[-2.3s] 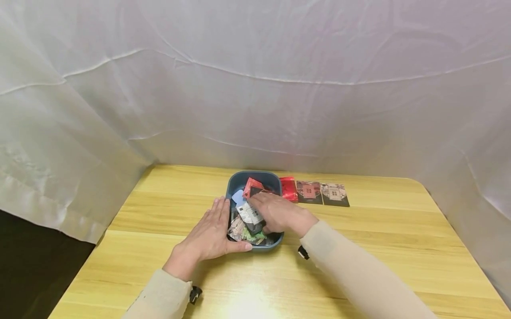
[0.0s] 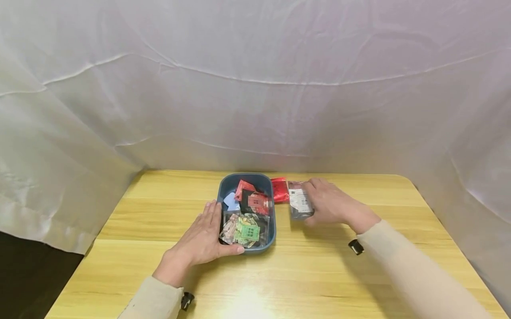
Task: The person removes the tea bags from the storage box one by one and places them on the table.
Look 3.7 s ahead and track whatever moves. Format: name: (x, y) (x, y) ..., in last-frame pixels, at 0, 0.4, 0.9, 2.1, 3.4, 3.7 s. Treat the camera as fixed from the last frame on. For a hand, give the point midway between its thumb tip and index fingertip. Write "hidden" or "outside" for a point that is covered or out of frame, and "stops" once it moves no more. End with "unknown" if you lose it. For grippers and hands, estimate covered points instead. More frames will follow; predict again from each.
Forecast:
black tea bag with white label: (301, 202) (325, 197) (348, 192) stops
right hand: (304, 205) (330, 202) (354, 196) (354, 194) (293, 192) (271, 197)

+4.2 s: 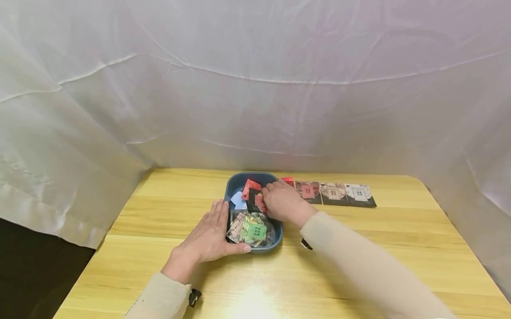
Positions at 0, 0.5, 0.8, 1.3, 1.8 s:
black tea bag with dark red label: (256, 201) (253, 200) (246, 205) stops
right hand: (267, 200) (259, 204) (254, 209) stops

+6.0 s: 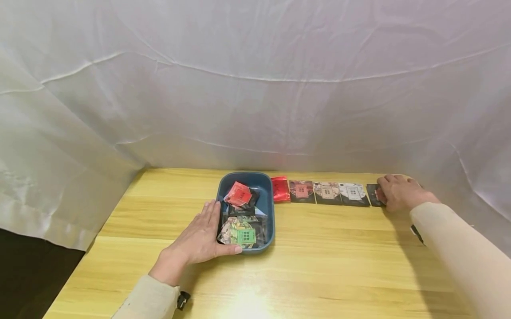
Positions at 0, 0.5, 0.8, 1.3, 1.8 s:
right hand: (384, 195) (380, 191) (380, 190) (364, 184) (308, 180)

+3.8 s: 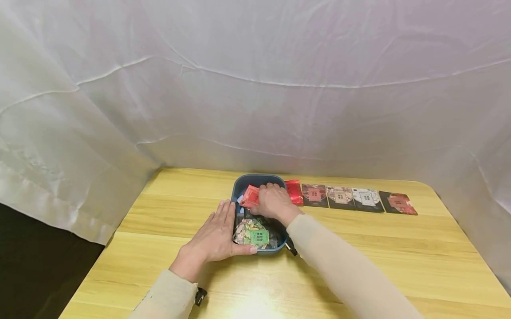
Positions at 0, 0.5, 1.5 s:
tea bag with bright red label: (251, 197) (251, 198) (263, 201)
right hand: (259, 201) (258, 199) (271, 203)

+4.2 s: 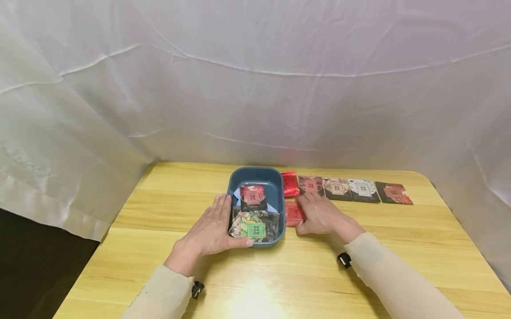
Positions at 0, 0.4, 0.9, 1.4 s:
right hand: (299, 214) (298, 213) (298, 213) (291, 192)

